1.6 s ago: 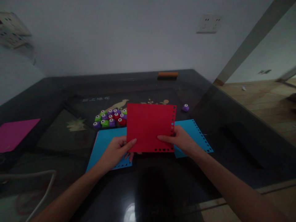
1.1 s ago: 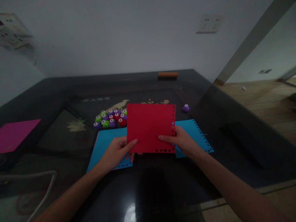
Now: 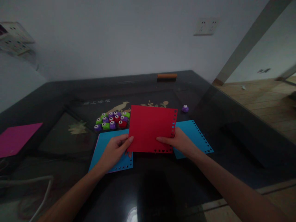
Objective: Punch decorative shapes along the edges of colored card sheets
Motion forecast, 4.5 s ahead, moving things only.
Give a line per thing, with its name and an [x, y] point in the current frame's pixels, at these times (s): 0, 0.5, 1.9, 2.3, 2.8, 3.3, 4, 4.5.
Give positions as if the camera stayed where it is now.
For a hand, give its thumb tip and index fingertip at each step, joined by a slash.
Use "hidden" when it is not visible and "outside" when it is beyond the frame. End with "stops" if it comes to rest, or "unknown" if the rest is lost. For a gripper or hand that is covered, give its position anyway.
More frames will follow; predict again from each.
red card sheet: [152, 129] [152, 129] [155, 127] [155, 127] [156, 126] [156, 126] [156, 124] [158, 124]
purple craft punch: [98, 128] [98, 128] [98, 128] [97, 128] [96, 127] [109, 127] [105, 128] [91, 129]
left hand: [134, 137]/[132, 149] [132, 135]/[132, 145] [100, 127]/[97, 125] [101, 129]/[99, 124] [99, 128]/[97, 123] [112, 129]/[110, 121] [109, 129]/[107, 124] [94, 130]/[93, 125]
right hand: [156, 138]/[155, 132] [157, 138]/[155, 131] [158, 135]/[157, 130] [158, 135]/[156, 129] [159, 134]/[157, 128] stops

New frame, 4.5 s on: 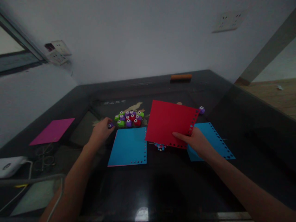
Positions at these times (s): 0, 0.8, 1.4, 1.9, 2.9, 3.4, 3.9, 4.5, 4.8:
red card sheet: [172, 124] [171, 123] [171, 124] [171, 124] [175, 117] [172, 120] [171, 120] [168, 122] [169, 122]
green craft punch: [121, 124] [121, 124] [120, 124] [113, 116] [155, 144] [157, 146] [157, 146] [156, 145] [156, 142]
left hand: [113, 126]/[112, 122] [121, 122]/[119, 121] [124, 124]/[118, 122] [117, 118]/[114, 115] [159, 149]/[158, 142] [161, 152]/[161, 142] [161, 152]/[161, 142] [160, 146]/[159, 145] [160, 145]/[160, 143]
right hand: [173, 132]/[171, 127] [174, 132]/[172, 126] [173, 132]/[172, 125] [173, 132]/[172, 126] [174, 129]/[176, 118] [171, 132]/[174, 120] [171, 132]/[174, 120] [168, 136]/[168, 127] [168, 135]/[170, 125]

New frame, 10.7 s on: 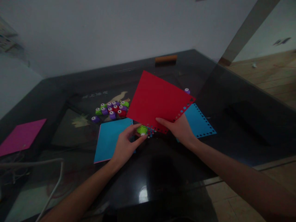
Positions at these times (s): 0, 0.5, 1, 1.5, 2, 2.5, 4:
red card sheet: [159, 102] [160, 102] [161, 101] [165, 98] [197, 104] [186, 124] [189, 116]
green craft punch: [142, 130] [142, 132] [138, 128] [137, 125] [134, 123] [164, 78] [177, 91]
left hand: [146, 135]/[143, 126] [142, 136]/[144, 125] [139, 133]/[141, 123] [139, 129]/[137, 120] [139, 126]/[138, 117] [167, 76]/[168, 82] [170, 112]/[168, 117]
right hand: [157, 117]/[159, 103] [157, 117]/[160, 102] [160, 114]/[161, 101] [167, 108]/[169, 99] [199, 108]/[196, 107] [194, 121]/[190, 124] [196, 118]/[189, 115]

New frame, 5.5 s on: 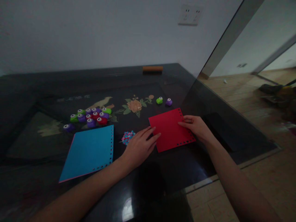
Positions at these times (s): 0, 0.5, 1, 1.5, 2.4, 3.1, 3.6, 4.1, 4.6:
left hand: [154, 142]/[160, 135] [155, 144]/[159, 137] [155, 144]/[159, 137] [155, 144]/[158, 137] [154, 144]/[158, 137] [154, 144]/[158, 137] [153, 141]/[157, 132] [76, 133]/[82, 128] [87, 144]/[87, 128]
right hand: [177, 123]/[178, 121] [176, 123]/[177, 121] [176, 123]/[178, 118] [178, 124]/[179, 116] [180, 122]/[182, 113] [179, 124]/[178, 119] [179, 123]/[178, 119] [176, 117]/[176, 116] [111, 132]/[112, 125]

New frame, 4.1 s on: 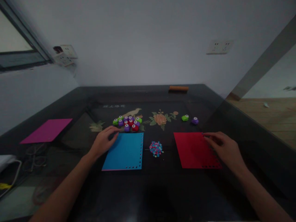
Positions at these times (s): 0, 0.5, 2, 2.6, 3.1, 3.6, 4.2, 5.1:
blue card sheet: [125, 151] [125, 151] [123, 147] [130, 137] [133, 137] [133, 139] [136, 147] [146, 156]
left hand: [119, 133]/[122, 130] [123, 145]/[124, 131] [118, 132]/[116, 130] [124, 139]/[125, 136] [128, 147]/[130, 138] [130, 151]/[133, 140] [136, 163]/[131, 167] [137, 170]/[139, 166]
right hand: [205, 137]/[204, 135] [143, 139]/[143, 133] [139, 138]/[142, 138] [144, 126]/[148, 127] [147, 122]/[149, 124] [147, 121]/[148, 124] [148, 121]/[148, 122] unknown

